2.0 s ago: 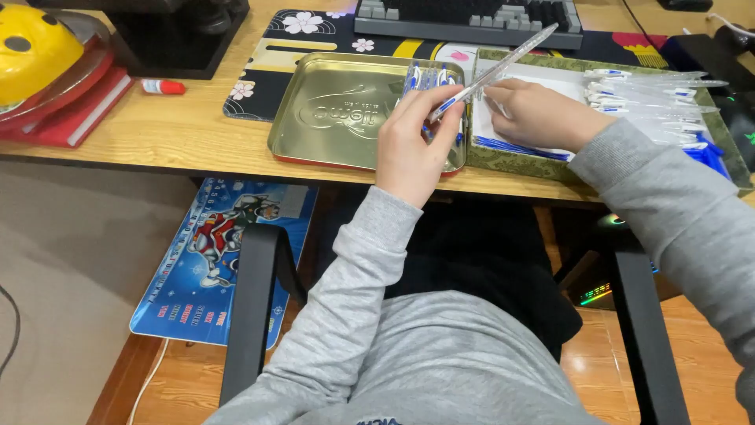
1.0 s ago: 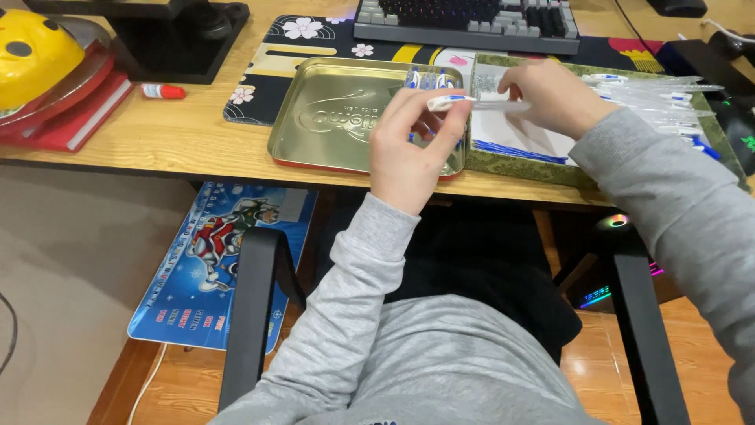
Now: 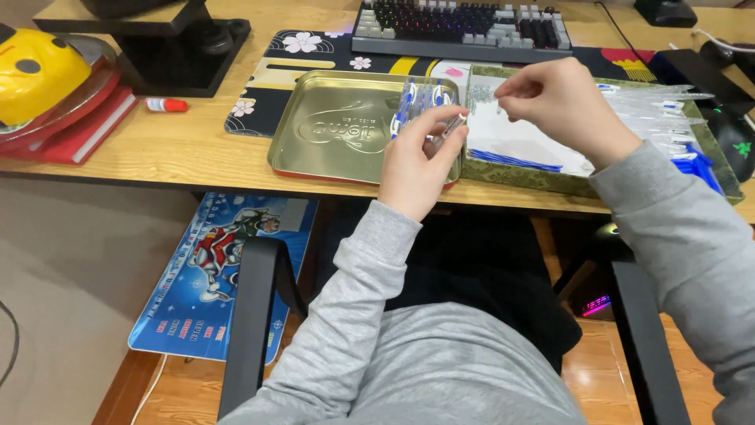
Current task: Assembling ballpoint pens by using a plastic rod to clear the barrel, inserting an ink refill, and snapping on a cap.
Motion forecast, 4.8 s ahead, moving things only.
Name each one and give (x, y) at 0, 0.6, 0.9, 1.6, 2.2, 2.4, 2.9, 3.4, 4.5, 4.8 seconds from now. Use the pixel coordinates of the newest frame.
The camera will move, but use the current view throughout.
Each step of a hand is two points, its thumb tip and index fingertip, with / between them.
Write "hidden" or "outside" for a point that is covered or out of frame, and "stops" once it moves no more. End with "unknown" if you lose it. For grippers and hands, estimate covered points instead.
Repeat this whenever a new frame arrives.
clear pen barrel with white clip: (444, 132) (442, 133) (439, 135) (445, 142) (448, 141) (443, 139) (436, 141) (431, 149) (446, 153) (458, 159)
thin blue ink refill: hidden hidden hidden hidden hidden hidden hidden (519, 164) (534, 117) (511, 142)
left hand: (462, 130)/(468, 117) (468, 123)/(471, 124) (468, 121)/(470, 123) (472, 132)/(475, 129) (473, 128)/(477, 127) (468, 128)/(472, 126) (464, 126)/(470, 122) (461, 134)/(466, 130) (475, 145)/(476, 141) (495, 154)/(493, 140)
right hand: (503, 101)/(498, 104) (495, 95)/(495, 93) (481, 113)/(481, 113) (615, 166)/(619, 163) (672, 190)/(667, 192) (671, 186)/(669, 188) (637, 131)/(641, 133) (529, 166)/(527, 164) (550, 107)/(550, 116) (524, 149)/(502, 114)

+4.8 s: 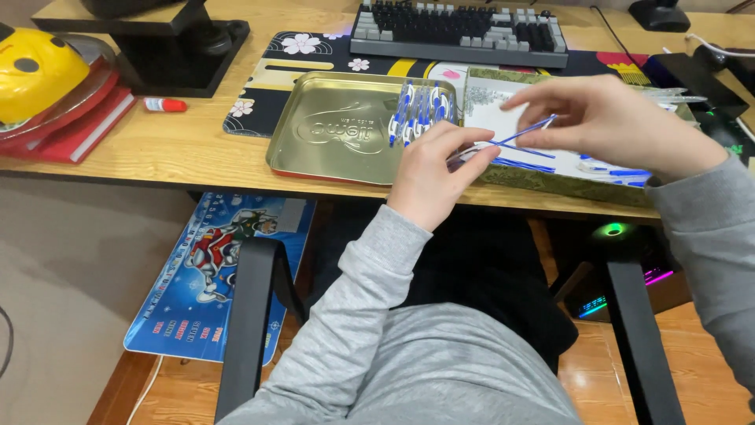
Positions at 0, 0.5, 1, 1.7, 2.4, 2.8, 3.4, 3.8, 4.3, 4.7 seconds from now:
clear pen barrel with white clip: (458, 156) (448, 153) (453, 159) (483, 182) (478, 178) (482, 177) (480, 167) (372, 48) (363, 74) (382, 109)
blue plastic pen cap: hidden hidden (634, 147) (553, 149) (553, 158) (544, 153) (508, 153) (380, 39) hidden hidden
left hand: (494, 151)/(493, 138) (479, 143)/(480, 137) (484, 147)/(485, 141) (520, 172)/(525, 168) (515, 170)/(522, 166) (518, 170)/(521, 164) (513, 164)/(515, 147) (376, 47)/(378, 75) (363, 90)/(364, 93) (367, 89)/(379, 88)
right hand: (523, 146)/(501, 112) (657, 188)/(654, 185) (637, 158)/(640, 151) (553, 145)/(540, 145) (531, 165)/(544, 157) (541, 155)/(538, 143) (551, 139)/(516, 159) (601, 122)/(565, 130) (576, 136)/(564, 138) (574, 140)/(563, 147)

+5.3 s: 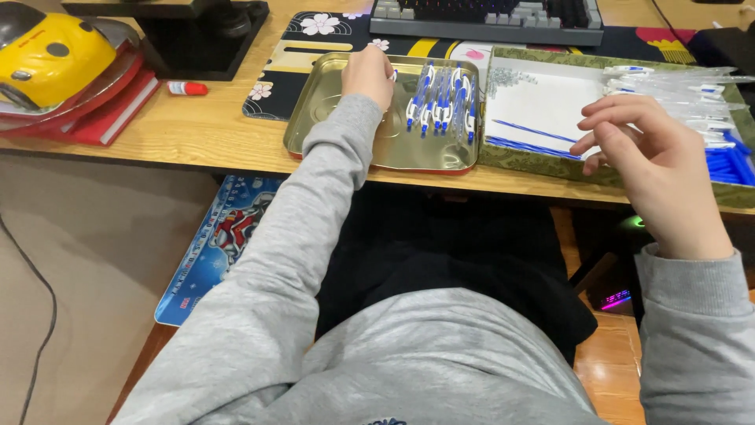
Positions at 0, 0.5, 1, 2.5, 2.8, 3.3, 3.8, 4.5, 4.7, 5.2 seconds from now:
clear pen barrel with white clip: (393, 78) (414, 93) (422, 91) (400, 79) stops
clear pen barrel with white clip: hidden hidden (671, 76) (489, 69) (490, 67) (487, 59) (461, 98) (418, 168) (417, 167) (412, 152)
left hand: (386, 83)/(390, 77) (402, 76)/(410, 77) (425, 73)/(416, 92) (463, 115)/(471, 102) (462, 115)/(471, 102) (457, 111)/(464, 94) (419, 81)/(442, 91) (408, 86)/(423, 120) (409, 86)/(424, 120) (425, 88)/(430, 125)
right hand: (598, 126)/(581, 138) (680, 74)/(675, 78) (660, 82)/(666, 63) (493, 102)/(489, 95) (502, 94)/(502, 102) (527, 97)/(519, 85) (515, 71)/(515, 80) (500, 81)/(507, 75) (511, 71)/(510, 73) (514, 58)/(517, 65)

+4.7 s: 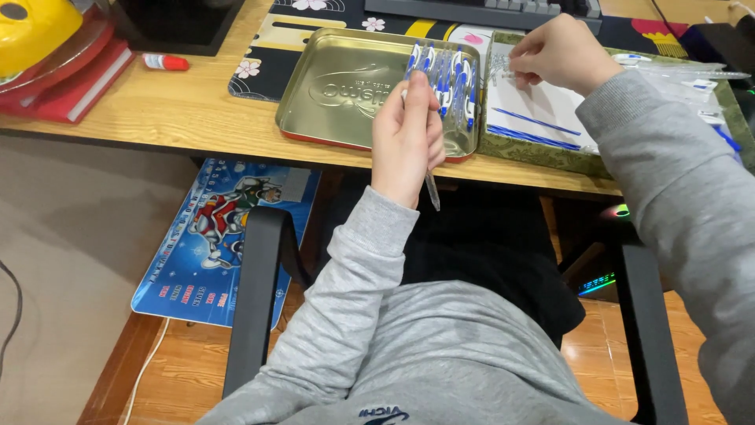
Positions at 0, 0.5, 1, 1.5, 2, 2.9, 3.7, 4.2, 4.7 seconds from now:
clear pen barrel with white clip: (426, 163) (420, 146) (503, 54) (480, 59) (500, 83) (506, 108) (455, 94) (466, 97) (483, 95)
thin blue ink refill: (537, 122) (537, 122) (537, 122) (537, 122) (537, 122) (537, 122) (541, 124) (564, 64) (553, 76)
left hand: (421, 77)/(435, 113) (438, 80)/(440, 118) (537, 57)/(510, 64) (496, 57)/(472, 80) (523, 75)/(512, 89) (545, 90)/(547, 96) (490, 89)/(468, 94) (499, 91)/(492, 98) (523, 88)/(517, 89)
right hand: (515, 63)/(513, 66) (518, 50)/(521, 58) (533, 33)/(536, 44) (520, 76)/(521, 78) (530, 60)/(517, 70) (552, 85)/(533, 73) (547, 130)/(554, 137) (575, 56)/(569, 65) (558, 77)/(544, 74)

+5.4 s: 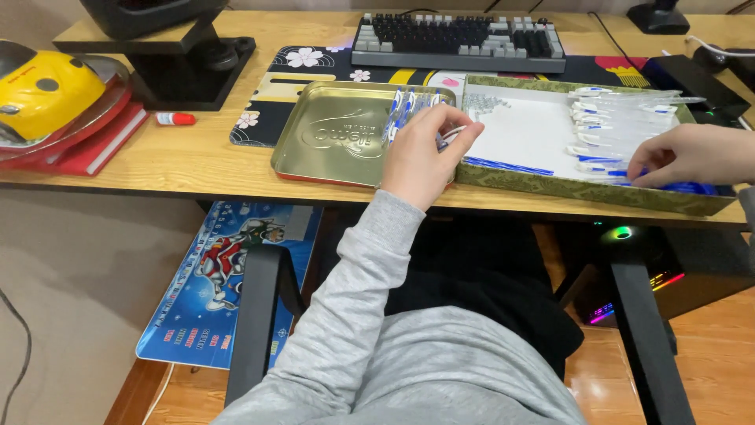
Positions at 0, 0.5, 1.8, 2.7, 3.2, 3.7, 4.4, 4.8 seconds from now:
clear pen barrel with white clip: (445, 139) (434, 139) (518, 137) (504, 145) (510, 168) (374, 123) (356, 123) (380, 123)
blue plastic pen cap: hidden hidden (579, 128) (555, 138) (542, 168) (416, 102) hidden hidden
left hand: (478, 127)/(467, 136) (467, 126)/(461, 131) (556, 133)/(556, 131) (543, 144)/(541, 138) (541, 180)/(535, 168) (404, 127)/(402, 105) (350, 136)/(360, 124) (376, 137)/(372, 149)
right hand: (633, 183)/(635, 186) (655, 184)/(656, 189) (600, 126)/(600, 126) (570, 137)/(573, 134) (538, 172)/(538, 148) (558, 138)/(542, 133) (548, 146)/(538, 146) (626, 127)/(616, 122)

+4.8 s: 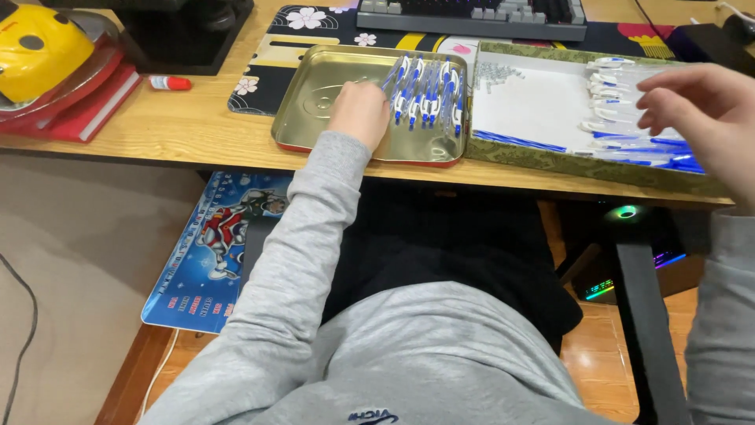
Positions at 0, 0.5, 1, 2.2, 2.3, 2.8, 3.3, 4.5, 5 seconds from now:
clear pen barrel with white clip: hidden hidden (656, 133) (482, 68) (486, 69) (497, 74) (510, 74) (457, 112) (454, 123)
left hand: (382, 101)/(377, 115) (409, 99)/(399, 84) (429, 97)/(424, 82) (455, 101)/(471, 95) (457, 102)/(472, 97) (466, 109)/(477, 101) (471, 109)/(481, 94) (489, 103)/(497, 103) (489, 112)/(493, 110)
right hand: (651, 94)/(640, 89) (662, 130)/(671, 108) (639, 132)/(652, 123) (495, 102)/(494, 101) (502, 101)/(517, 111) (499, 97)/(521, 109) (490, 92)/(499, 99) (498, 94)/(494, 101) (486, 91)/(487, 98)

